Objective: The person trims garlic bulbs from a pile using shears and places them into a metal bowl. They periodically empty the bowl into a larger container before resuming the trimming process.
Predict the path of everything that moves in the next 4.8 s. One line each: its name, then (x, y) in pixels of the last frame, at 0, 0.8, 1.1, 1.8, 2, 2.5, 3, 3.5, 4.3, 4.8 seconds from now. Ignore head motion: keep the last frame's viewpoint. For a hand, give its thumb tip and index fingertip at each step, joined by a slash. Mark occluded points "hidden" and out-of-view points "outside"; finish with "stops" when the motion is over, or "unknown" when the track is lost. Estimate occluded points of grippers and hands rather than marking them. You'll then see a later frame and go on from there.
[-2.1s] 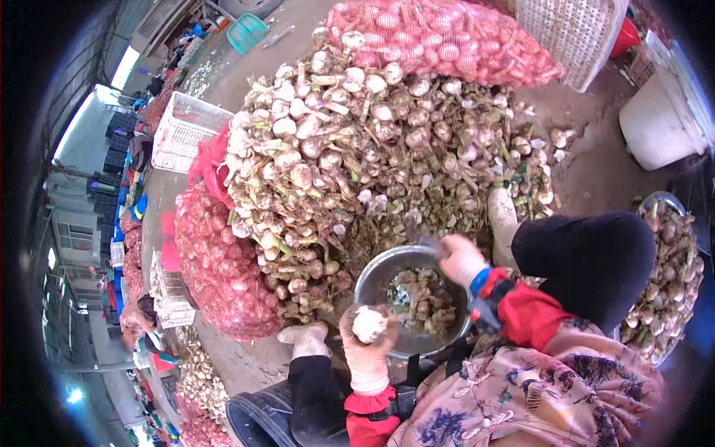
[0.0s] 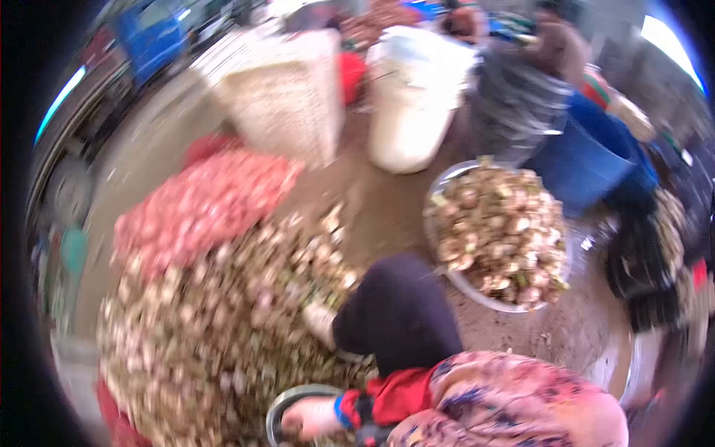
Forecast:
wide-bladed garlic trimming knife: hidden outside (287, 413) (302, 435) (280, 398) (279, 413) (290, 433) outside outside (283, 387)
left hand: outside outside outside outside outside outside outside outside outside outside/(278, 446)
right hand: (309, 433)/(292, 428) (325, 435)/(316, 434) (299, 416)/(293, 412) (321, 426)/(314, 423) (295, 417)/(290, 413) (294, 432)/(292, 426) (293, 443)/(288, 436) outside (302, 446)/(291, 443) (299, 414)/(293, 405)

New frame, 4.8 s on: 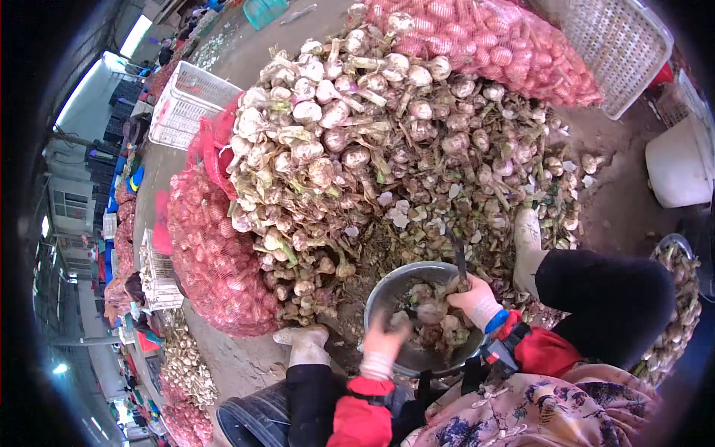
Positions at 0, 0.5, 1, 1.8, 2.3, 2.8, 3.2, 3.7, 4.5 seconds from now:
wide-bladed garlic trimming knife: (460, 261) (443, 270) (454, 280) (465, 280) (422, 332) (451, 268) (432, 279) (432, 309) (454, 273)
garlic bulb: hidden hidden (404, 319) (434, 384) (377, 340) hidden hidden hidden hidden
garlic bulb: hidden hidden hidden hidden hidden hidden hidden (372, 322) (398, 361)
left hand: (404, 322)/(386, 305) (354, 270)/(354, 261) (429, 339)/(391, 298) (450, 391)/(420, 352) (368, 351)/(387, 324) (359, 292)/(345, 281) (337, 270)/(332, 265) (384, 321)/(367, 304) (413, 368)/(382, 347)
right hand: (448, 299)/(448, 283) (432, 300)/(432, 291) (428, 326)/(419, 302) (477, 303)/(472, 296) (439, 330)/(435, 318) (441, 301)/(442, 291) (425, 304)/(426, 298) (431, 323)/(429, 309) (463, 293)/(468, 282)

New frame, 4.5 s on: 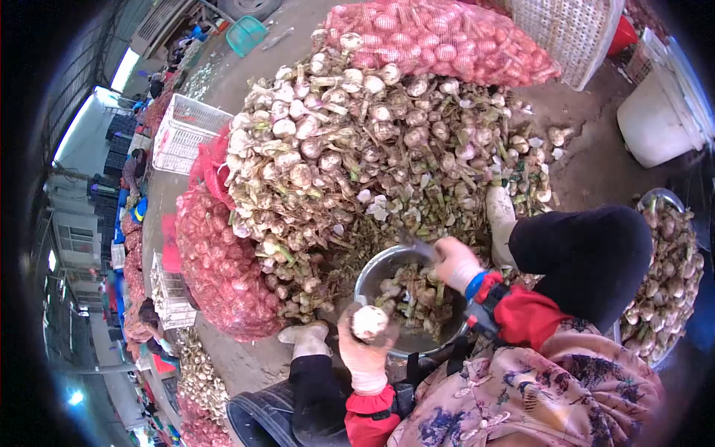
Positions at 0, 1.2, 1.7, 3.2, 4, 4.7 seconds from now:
wide-bladed garlic trimming knife: (420, 247) (402, 264) (402, 250) (397, 283) (416, 242) (389, 320)
garlic bulb: hidden (318, 274) (374, 297) (337, 306) hidden hidden
left hand: (384, 329)/(353, 310) (322, 278)/(311, 270) (394, 313)/(365, 285) (347, 309)/(346, 302) (342, 241)/(342, 239) (389, 313)/(368, 289)
right hand: (431, 264)/(435, 255) (401, 282)/(403, 273) (387, 296)/(378, 278) (411, 295)/(406, 284) (404, 266)/(406, 262) (417, 310)/(405, 300)

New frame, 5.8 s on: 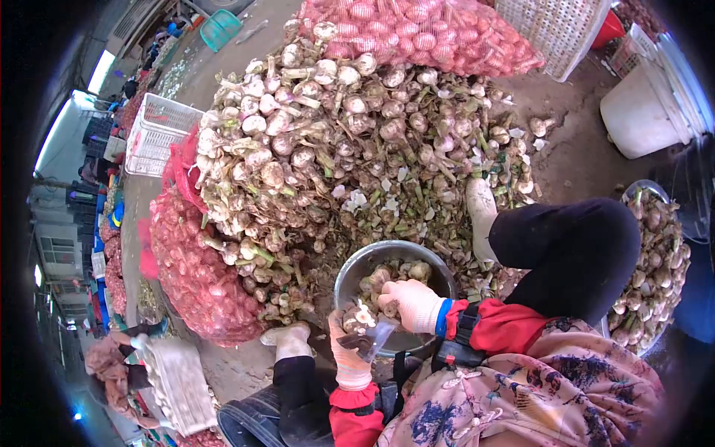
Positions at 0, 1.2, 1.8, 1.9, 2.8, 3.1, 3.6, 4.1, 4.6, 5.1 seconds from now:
wide-bladed garlic trimming knife: (378, 333) (405, 243) (396, 243) (395, 245) (386, 256) (387, 256) (395, 236) (377, 252) (369, 330) (373, 352)
garlic bulb: (357, 320) (368, 302) hidden hidden hidden hidden hidden hidden hidden hidden
garlic bulb: hidden hidden hidden hidden hidden hidden hidden (285, 285) (338, 348) (353, 344)
left hand: (357, 321)/(347, 305) (362, 314)/(353, 294) (327, 240)/(306, 240) (324, 236)/(315, 238) (234, 428)/(239, 425) (255, 318)/(247, 309) (338, 241)/(326, 237) (276, 290)/(289, 279) (364, 351)/(333, 331) (356, 347)/(354, 334)
right hand: (400, 317)/(385, 309) (405, 273)/(407, 261) (387, 267)/(388, 261) (385, 267)/(387, 261) (388, 292)/(383, 277) (390, 292)/(389, 275) (385, 269)/(386, 263) (375, 292)/(373, 284) (386, 327)/(375, 320) (390, 327)/(375, 323)

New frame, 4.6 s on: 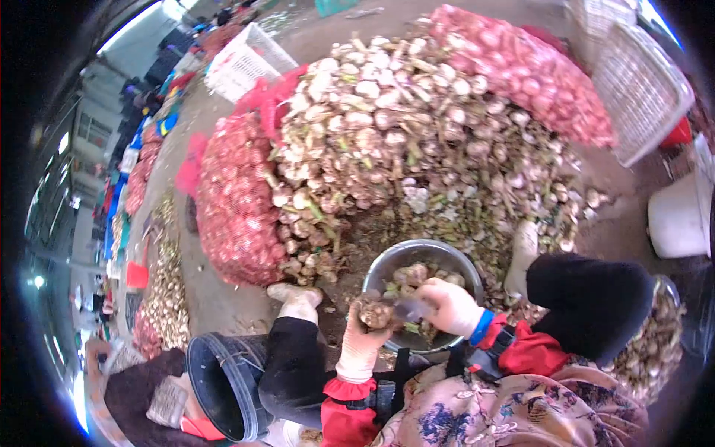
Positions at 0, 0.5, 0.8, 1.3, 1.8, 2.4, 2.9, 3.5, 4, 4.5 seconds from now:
wide-bladed garlic trimming knife: (408, 307) (399, 331) (445, 256) (408, 303) (440, 256) (404, 248) (397, 254) (382, 251) (342, 291) (362, 266)
garlic bulb: (374, 313) (388, 315) (376, 314) (372, 297) (201, 373) hidden hidden hidden hidden hidden
garlic bulb: hidden hidden hidden hidden hidden hidden hidden (243, 265) outside hidden
left hand: (399, 324)/(376, 296) (391, 318)/(392, 307) (394, 321)/(372, 294) (380, 300)/(383, 299) (214, 370)/(199, 367) (259, 295)/(258, 299) (253, 297)/(254, 298) (235, 268)/(244, 259) outside/(259, 442) (249, 376)/(243, 373)
right hand: (423, 310)/(417, 300) (424, 314)/(412, 305) (450, 272)/(451, 264) (426, 301)/(420, 288) (431, 286)/(432, 273) (397, 279)/(395, 271) (389, 283)/(390, 271) (367, 288)/(365, 273) (346, 326)/(345, 313) (354, 305)/(354, 292)

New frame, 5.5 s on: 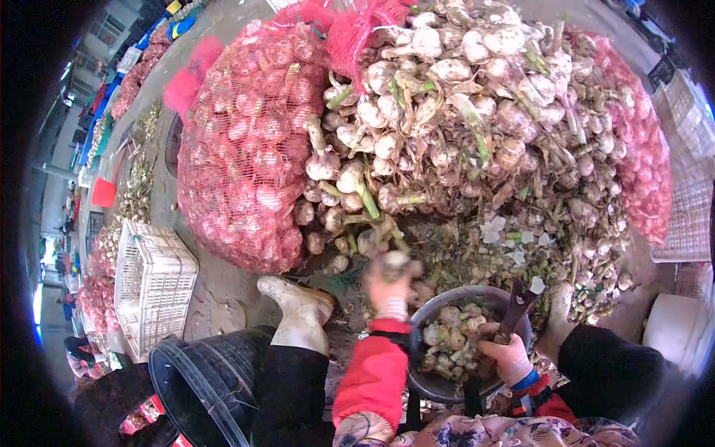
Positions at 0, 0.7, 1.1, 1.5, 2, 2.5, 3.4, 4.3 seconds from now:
wide-bladed garlic trimming knife: (514, 312) (525, 326) (558, 323) (561, 321) (567, 339) (520, 383) (536, 350) (551, 325)
round metal bowl: (467, 343) (473, 351) (479, 352) stops
garlic bulb: hidden hidden hidden (456, 259) (514, 373) outside outside hidden
left hand: (414, 266)/(385, 253) (443, 346)/(405, 325) (449, 275)/(442, 263) (459, 262)/(455, 252) (494, 374)/(525, 358) outside (478, 445)/(465, 437) (477, 382)/(477, 363)
right hand: (482, 346)/(481, 334) (516, 351)/(521, 333) (536, 343)/(538, 329) (542, 346)/(540, 333) (542, 376)/(541, 355) (491, 412)/(492, 396) (525, 362)/(529, 349) (521, 356)/(527, 345)

